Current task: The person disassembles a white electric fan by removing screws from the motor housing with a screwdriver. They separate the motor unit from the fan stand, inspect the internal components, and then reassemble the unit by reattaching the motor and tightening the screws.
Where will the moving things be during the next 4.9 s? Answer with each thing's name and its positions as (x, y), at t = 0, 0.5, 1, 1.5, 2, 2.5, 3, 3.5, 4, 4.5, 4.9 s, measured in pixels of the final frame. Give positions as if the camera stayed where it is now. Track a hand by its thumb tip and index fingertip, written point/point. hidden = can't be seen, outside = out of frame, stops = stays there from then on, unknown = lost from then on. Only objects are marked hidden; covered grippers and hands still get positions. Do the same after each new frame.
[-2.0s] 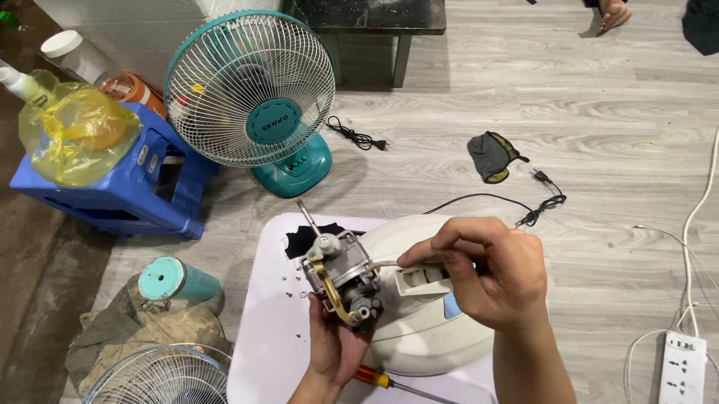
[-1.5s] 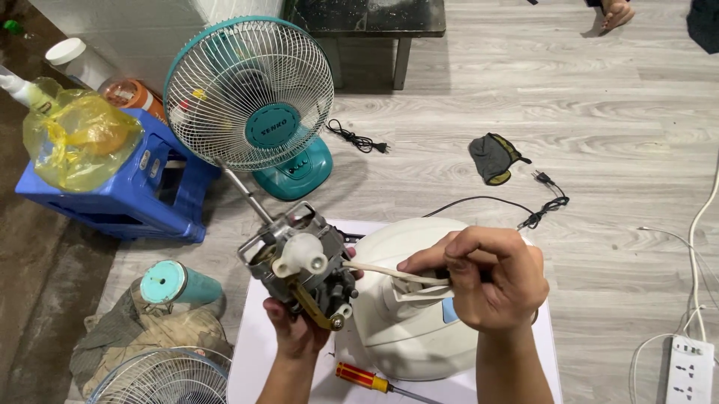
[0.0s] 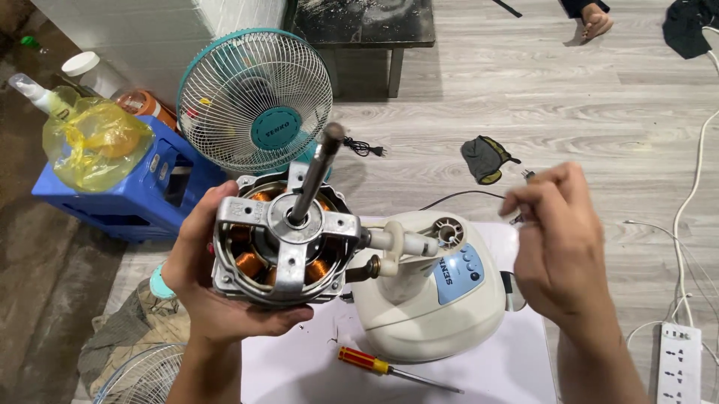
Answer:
metal fan motor with shaft: (285, 238) (313, 230) (340, 219) (345, 216) (356, 219) (363, 221) (365, 223) (366, 221) (375, 221) (388, 219) (393, 221)
left hand: (305, 309)/(225, 190) (327, 302)/(261, 172) (359, 286)/(308, 161) (360, 282)/(319, 162) (370, 287)/(339, 168) (375, 288)/(347, 174) (377, 291)/(349, 176) (378, 291)/(350, 176) (383, 291)/(359, 173) (391, 290)/(378, 165) (398, 294)/(385, 169)
right hand: (529, 222)/(501, 209) (456, 249)/(432, 236) (453, 249)/(444, 235) (440, 241)/(419, 226) (527, 205)/(492, 206) (478, 235)/(470, 220) (468, 240)/(454, 233) (482, 241)/(459, 229) (481, 233)/(460, 224) (472, 265)/(448, 210) (462, 262)/(444, 212)

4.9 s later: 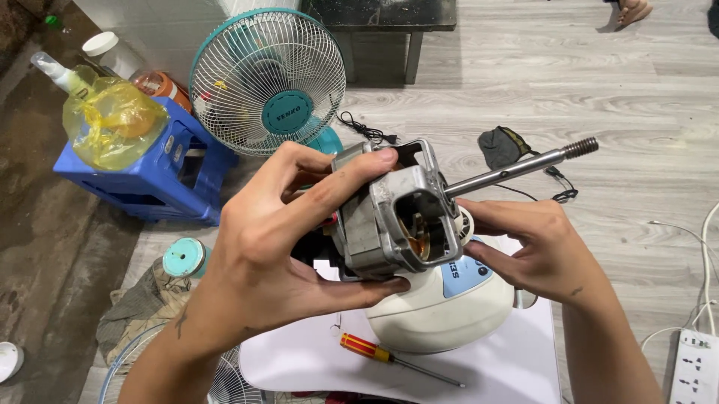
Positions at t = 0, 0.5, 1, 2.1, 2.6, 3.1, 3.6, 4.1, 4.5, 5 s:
metal fan motor with shaft: (393, 209) (407, 205) (421, 204) (470, 187) (475, 198) (478, 213) (474, 217) (470, 218) (499, 223) (462, 216)
white Senko fan stand: (436, 290) (435, 293) (439, 297) (437, 290) (430, 303) (429, 322) (427, 338) (417, 333) (440, 361) (412, 333)
left hand: (397, 284)/(386, 154) (402, 278)/(416, 149) (393, 282)/(444, 160) (439, 244)/(516, 133) (444, 248)/(516, 142) (457, 261)/(505, 153) (431, 265)/(507, 163) (410, 267)/(508, 163) (480, 266)/(461, 165) (440, 261)/(460, 154)
right hand: (468, 256)/(451, 204) (464, 251)/(446, 208) (479, 250)/(452, 217) (465, 236)/(466, 241) (469, 237)/(470, 243) (466, 237)/(462, 229) (468, 235)/(470, 223) (456, 244)/(463, 223) (467, 250)/(480, 245) (439, 242)/(449, 219)

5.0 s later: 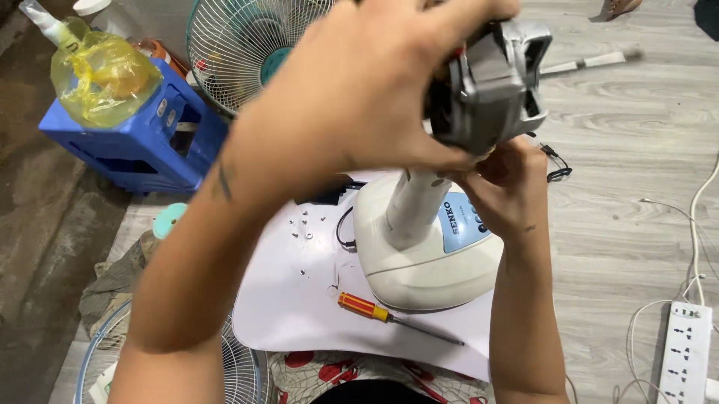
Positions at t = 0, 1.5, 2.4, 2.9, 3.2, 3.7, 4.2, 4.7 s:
metal fan motor with shaft: (492, 84) (529, 74) (487, 77) (515, 45) (547, 41) (511, 58) (521, 56) (505, 59)
white Senko fan stand: (425, 242) (421, 241) (433, 230) (435, 223) (438, 217) (438, 234) (427, 230) (408, 238)
left hand: (462, 149)/(500, 0) (466, 148)/(412, 5) (468, 161)/(439, 139) (465, 135)/(454, 130) (486, 110)/(475, 120) (471, 117)/(463, 135) (370, 151)/(384, 141) (295, 246)/(294, 233)
right hand: (450, 168)/(462, 145) (469, 157)/(490, 138) (466, 144)/(482, 125) (486, 137)/(504, 109) (501, 128)/(526, 106) (474, 136)/(500, 120) (485, 145)/(508, 121) (442, 161)/(498, 118)

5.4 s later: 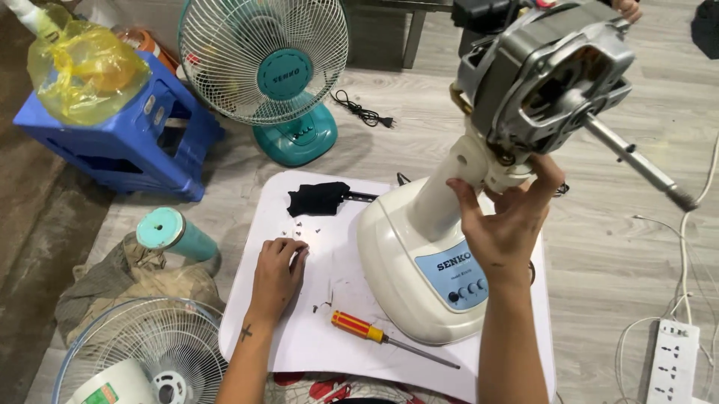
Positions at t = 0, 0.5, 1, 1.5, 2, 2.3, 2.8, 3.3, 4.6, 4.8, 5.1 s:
metal fan motor with shaft: (545, 76) (544, 75) (531, 69) (526, 71) (527, 68) (523, 65) (523, 65) (542, 64) (525, 106) (518, 117) (527, 102)
white Senko fan stand: (429, 256) (437, 256) (444, 261) (460, 264) (467, 266) (465, 259) (468, 258) (457, 259) (460, 278) (454, 284) (459, 287)
red and yellow screwdriver: (382, 336) (382, 336) (382, 336) (382, 336) (382, 336) (382, 336) (382, 336) (382, 336) (382, 336) (420, 353) (410, 345)
small metal nut: (304, 249) (363, 208) (453, 145) (455, 145) hidden hidden hidden hidden hidden hidden hidden
left hand: (305, 254)/(305, 246) (409, 190)/(407, 174) (465, 155)/(459, 150) (470, 160)/(466, 147) (485, 173)/(474, 144) (505, 178)/(473, 143) (520, 161)/(465, 150) (503, 158)/(463, 147) (511, 176)/(470, 161) (508, 171)/(469, 157) (504, 170)/(467, 156)
right hand: (450, 185)/(526, 150) (454, 173)/(534, 142) (470, 155)/(532, 137) (465, 158)/(529, 134) (464, 168)/(529, 125) (514, 166)/(519, 128) (510, 157)/(515, 129) (500, 152)/(521, 131) (419, 340)/(414, 319) (364, 368)/(359, 345) (350, 365)/(348, 344)

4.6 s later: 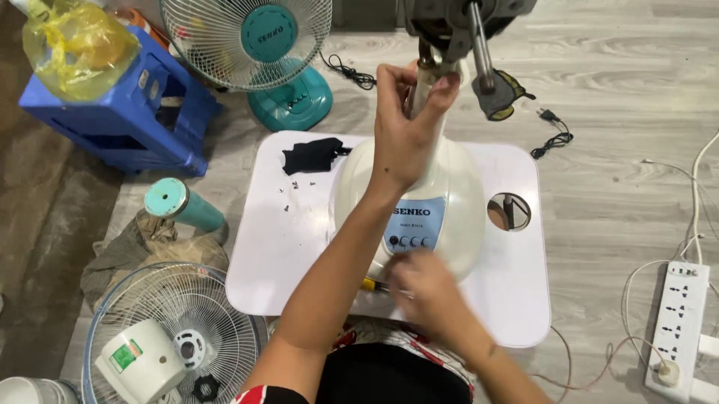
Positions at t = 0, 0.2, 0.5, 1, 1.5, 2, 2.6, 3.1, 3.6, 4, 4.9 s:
metal fan motor with shaft: (463, 18) (459, 32) (468, 16) outside outside outside outside outside outside (468, 7) (475, 15)
white Senko fan stand: (418, 204) (414, 212) (422, 217) (430, 213) (442, 203) (442, 198) (438, 196) (438, 198) (430, 203) (426, 203) (398, 200)
red and yellow screwdriver: (374, 285) (407, 304) (403, 306) (562, 289) (653, 95) (623, 76) (616, 84) (623, 107) (499, 164) (479, 160) (441, 184)
left hand: (452, 91)/(423, 89) (450, 86)/(423, 86) (447, 87)/(423, 87) (438, 86)/(423, 88) (439, 85)/(427, 87) (448, 84)/(431, 84) (453, 85)/(430, 86) (452, 87)/(429, 82) (447, 81)/(423, 83) (448, 87)/(421, 78) (426, 98)/(433, 72)
right hand: (398, 281)/(392, 260) (351, 312)/(344, 291) (338, 311)/(335, 292) (533, 296)/(528, 265) outside (711, 95)/outside (697, 105)/(716, 71) (667, 132)/(711, 108) (484, 183)/(483, 163) (473, 142)/(456, 150) (406, 168)/(434, 171)

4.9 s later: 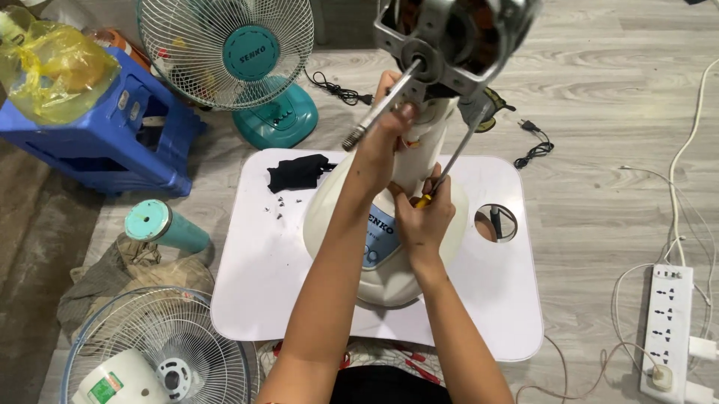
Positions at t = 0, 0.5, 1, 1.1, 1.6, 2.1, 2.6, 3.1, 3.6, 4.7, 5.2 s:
metal fan motor with shaft: (452, 37) (422, 49) (415, 63) (419, 65) (416, 68) (419, 69) (407, 77) hidden hidden hidden hidden
white Senko fan stand: (388, 213) (384, 222) (384, 238) (384, 238) (377, 239) (377, 240) (376, 236) (373, 233) stops
red and yellow screwdriver: (429, 195) (492, 222) (510, 247) (501, 245) (503, 248) (475, 243) (491, 249) (485, 244) (482, 238) (491, 234) (494, 239)
left hand: (410, 114)/(415, 89) (391, 113)/(393, 62) (388, 115)/(396, 57) (389, 114)/(400, 60) (389, 109)/(403, 60) (391, 116)/(408, 71) (394, 109)/(410, 64) (396, 107)/(420, 74) (396, 111)/(418, 76) (390, 109)/(414, 77) (389, 107)/(413, 87)
right hand: (394, 181)/(421, 184) (496, 215)/(483, 217) (514, 231)/(493, 241) (506, 232)/(484, 239) (511, 236)/(492, 243) (480, 242)/(478, 235) (498, 241)/(487, 241) (485, 244)/(476, 244) (486, 230)/(473, 231) (498, 224)/(498, 213) (516, 230)/(495, 230)

